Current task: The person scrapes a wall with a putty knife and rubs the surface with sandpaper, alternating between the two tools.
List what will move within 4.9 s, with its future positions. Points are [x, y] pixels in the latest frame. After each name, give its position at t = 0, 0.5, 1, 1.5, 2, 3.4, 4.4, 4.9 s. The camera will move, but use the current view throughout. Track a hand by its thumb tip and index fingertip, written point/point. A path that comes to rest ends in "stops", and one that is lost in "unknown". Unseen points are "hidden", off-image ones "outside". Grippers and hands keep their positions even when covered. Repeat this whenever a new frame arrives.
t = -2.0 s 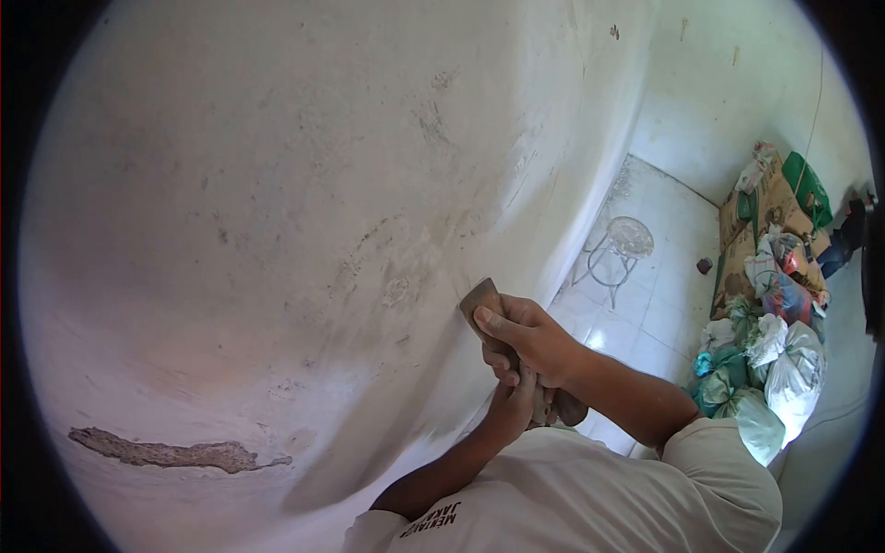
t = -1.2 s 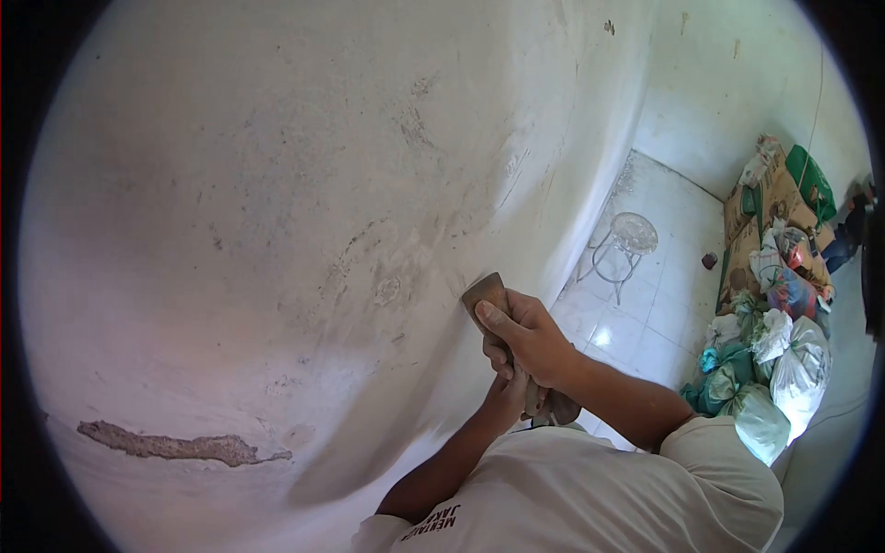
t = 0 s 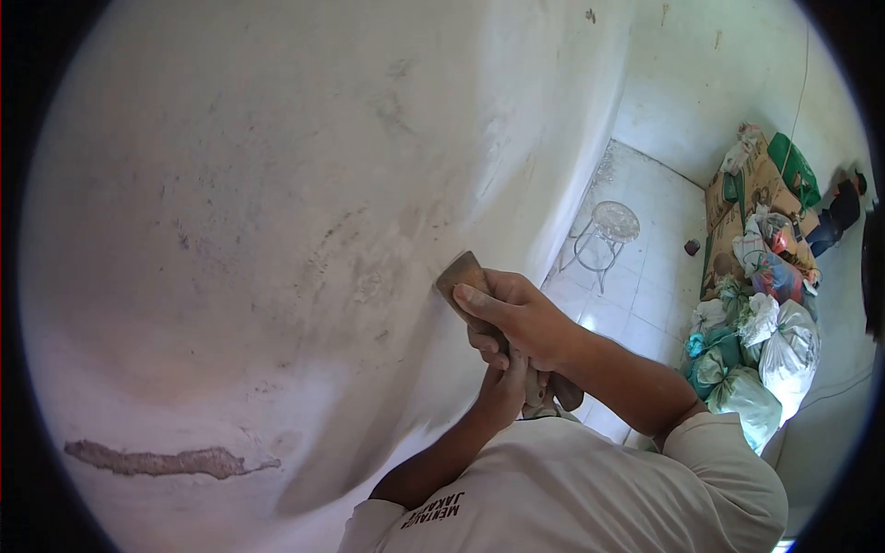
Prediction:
metal putty knife: [485, 324] [492, 328] [495, 325] [492, 326] [493, 321] [495, 318] [497, 324] [492, 294]
folded dark brown sandpaper: [566, 393] [554, 390] [566, 387] [549, 384] [551, 388] [562, 396] [564, 396] [560, 381]
left hand: [517, 336]/[542, 356] [513, 341]/[530, 350] [522, 341]/[537, 350] [516, 338]/[530, 348] [516, 335]/[531, 352] [519, 330]/[538, 348] [520, 335]/[538, 349] [521, 318]/[538, 341]
right hand: [461, 283]/[471, 312] [472, 289]/[475, 319] [475, 285]/[482, 315] [473, 285]/[478, 314] [472, 282]/[478, 312] [476, 269]/[482, 305] [476, 285]/[482, 317] [470, 261]/[475, 295]

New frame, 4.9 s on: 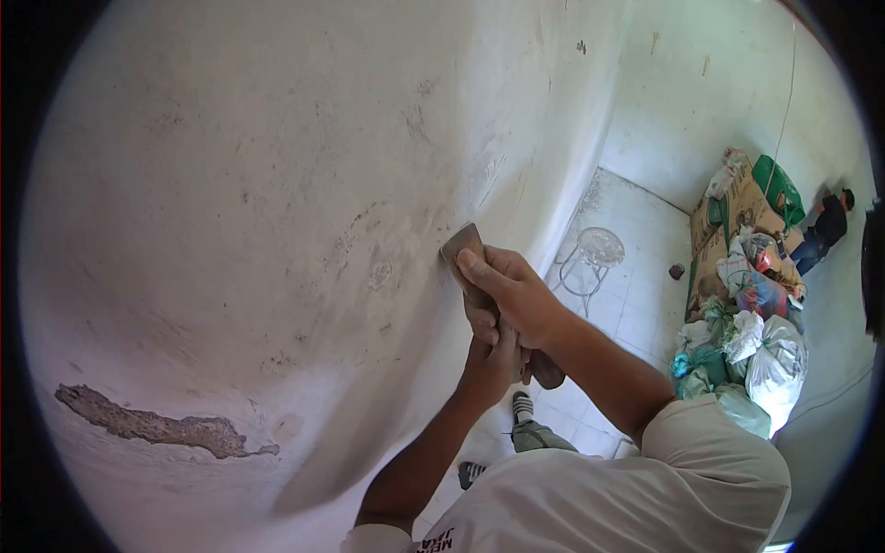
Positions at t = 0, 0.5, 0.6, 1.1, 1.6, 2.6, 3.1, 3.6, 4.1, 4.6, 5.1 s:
metal putty knife: [483, 294] [484, 326] [478, 300] [481, 327] [476, 318] [461, 330] [474, 413] [479, 416] [495, 383] [482, 351] [462, 348]
folded dark brown sandpaper: [546, 369] [542, 395] [536, 379] [540, 396] [530, 392] [531, 407] [521, 456] [524, 430] [560, 296] [563, 259] [551, 241]
left hand: [508, 319]/[524, 342] [505, 335]/[523, 354] [505, 327]/[522, 351] [504, 336]/[520, 358] [504, 334]/[519, 357] [485, 347]/[504, 360] [500, 428]/[508, 438] [496, 433]/[508, 432] [520, 377]/[508, 362] [475, 342]/[482, 335] [446, 330]/[446, 334]
right hand: [465, 260]/[468, 292] [466, 275]/[468, 308] [462, 265]/[466, 300] [463, 276]/[466, 310] [454, 275]/[458, 308] [440, 294]/[445, 324] [467, 408]/[456, 410] [504, 427]/[494, 425] [544, 291]/[531, 292] [547, 250]/[540, 249] [540, 225]/[538, 223]

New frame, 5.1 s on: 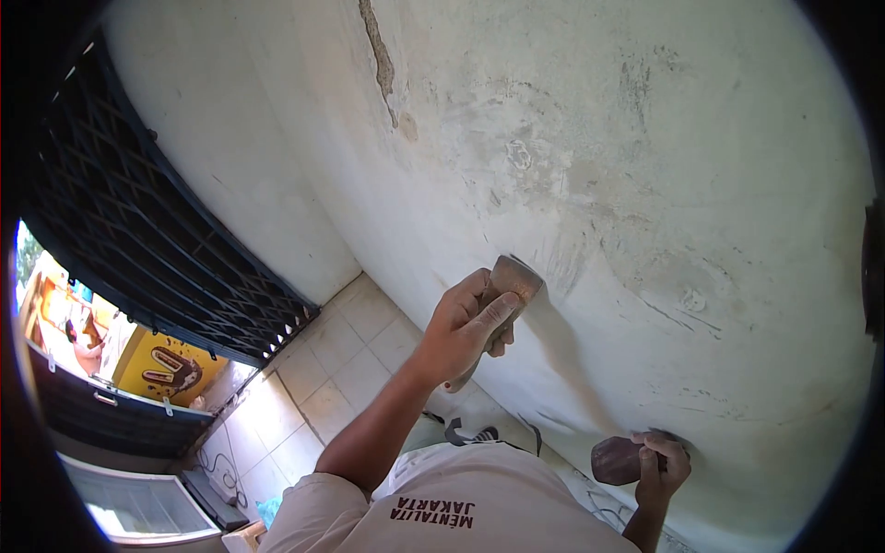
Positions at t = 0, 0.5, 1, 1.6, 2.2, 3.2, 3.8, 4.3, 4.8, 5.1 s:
metal putty knife: [496, 311] [507, 298] [507, 291] [506, 289] [497, 289] [490, 290] [501, 287] [498, 286] [498, 296] [500, 317]
folded dark brown sandpaper: [624, 459] [620, 453] [619, 454] [619, 455] [618, 457] [619, 457] [617, 456] [614, 458] [609, 465] [537, 452]
left hand: [514, 290]/[516, 300] [524, 275]/[527, 299] [524, 264]/[521, 300] [525, 264]/[523, 293] [520, 263]/[507, 298] [514, 267]/[500, 301] [520, 256]/[513, 296] [524, 252]/[513, 292] [521, 264]/[509, 305] [519, 277]/[527, 307]
right hand: [646, 446]/[649, 444] [642, 446]/[647, 442] [644, 446]/[649, 441] [647, 447]/[651, 440] [647, 448]/[652, 440] [649, 446]/[654, 436] [651, 444]/[656, 436] [652, 444]/[656, 436] [640, 444]/[644, 434] [547, 424]/[546, 415]

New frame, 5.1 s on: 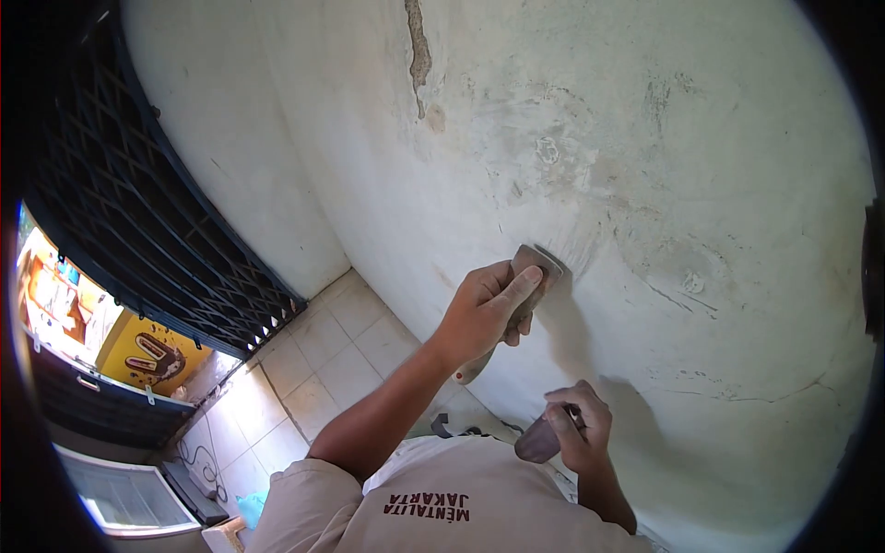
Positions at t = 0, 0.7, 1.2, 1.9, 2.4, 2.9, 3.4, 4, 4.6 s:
folded dark brown sandpaper: [543, 435] [505, 399] [474, 399] [465, 383] [456, 368] [464, 357] [458, 356] [442, 358] [436, 361]
left hand: [535, 265]/[539, 294] [530, 269]/[546, 291] [535, 272]/[550, 297] [550, 268]/[550, 307] [548, 270]/[549, 305] [548, 270]/[553, 320] [551, 279]/[544, 319] [550, 270]/[540, 312] [552, 265]/[542, 309]
right hand: [553, 408]/[551, 399] [520, 357]/[523, 345] [494, 334]/[485, 336] [519, 324]/[504, 316] [517, 319]/[508, 314] [520, 307]/[509, 301] [522, 307]/[513, 296] [514, 301]/[502, 291] [518, 297]/[501, 290]

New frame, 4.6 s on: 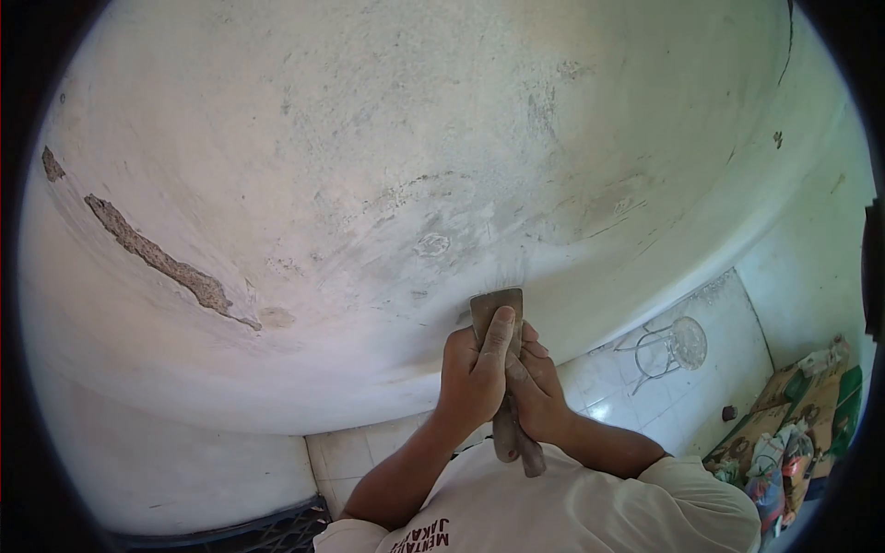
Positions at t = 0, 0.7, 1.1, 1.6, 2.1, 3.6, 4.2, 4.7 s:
folded dark brown sandpaper: [530, 451] [529, 453] [519, 449] [533, 451] [534, 452] [525, 455] [518, 454] [517, 465]
right hand: [510, 354]/[484, 362] [509, 356]/[480, 351] [504, 345]/[472, 345] [513, 360]/[488, 360] [512, 354]/[489, 359] [505, 359]/[482, 362] [498, 352]/[472, 358] [501, 355]/[473, 366]

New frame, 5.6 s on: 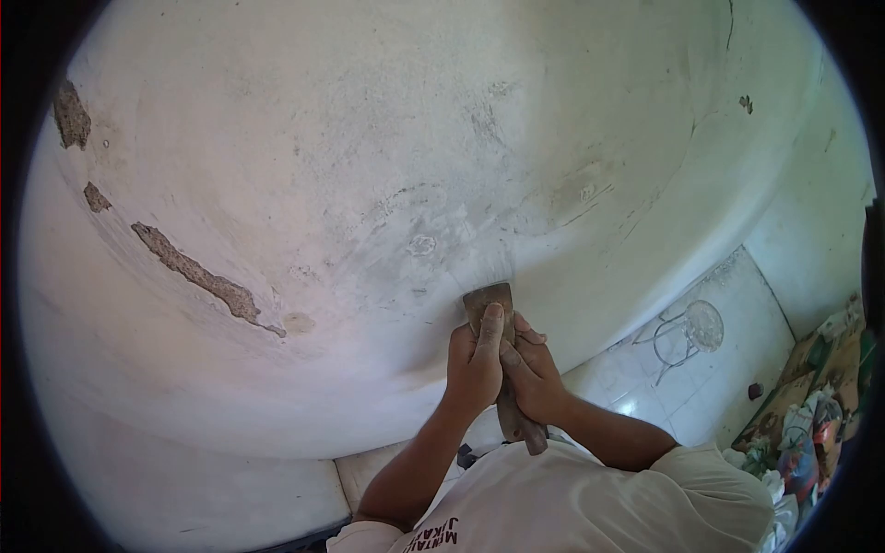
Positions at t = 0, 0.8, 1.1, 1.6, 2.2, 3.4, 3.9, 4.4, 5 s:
metal putty knife: [498, 354] [497, 352] [495, 352] [495, 350] [499, 350] [493, 338] [496, 344] [491, 316] [499, 338]
folded dark brown sandpaper: [532, 434] [529, 437] [525, 432] [529, 434] [527, 430] [522, 418] [528, 427] [528, 422] [530, 432]
left hand: [494, 304]/[523, 327] [490, 302]/[519, 326] [489, 299]/[518, 324] [487, 298]/[518, 323] [496, 302]/[524, 329] [490, 300]/[516, 326] [494, 290]/[523, 320] [487, 268]/[519, 300] [495, 284]/[525, 312]
right hand: [500, 344]/[479, 345] [500, 340]/[478, 340] [498, 342]/[475, 332] [498, 336]/[476, 340] [502, 342]/[483, 341] [498, 334]/[477, 330] [501, 332]/[477, 326] [498, 315]/[473, 317] [504, 330]/[483, 328]

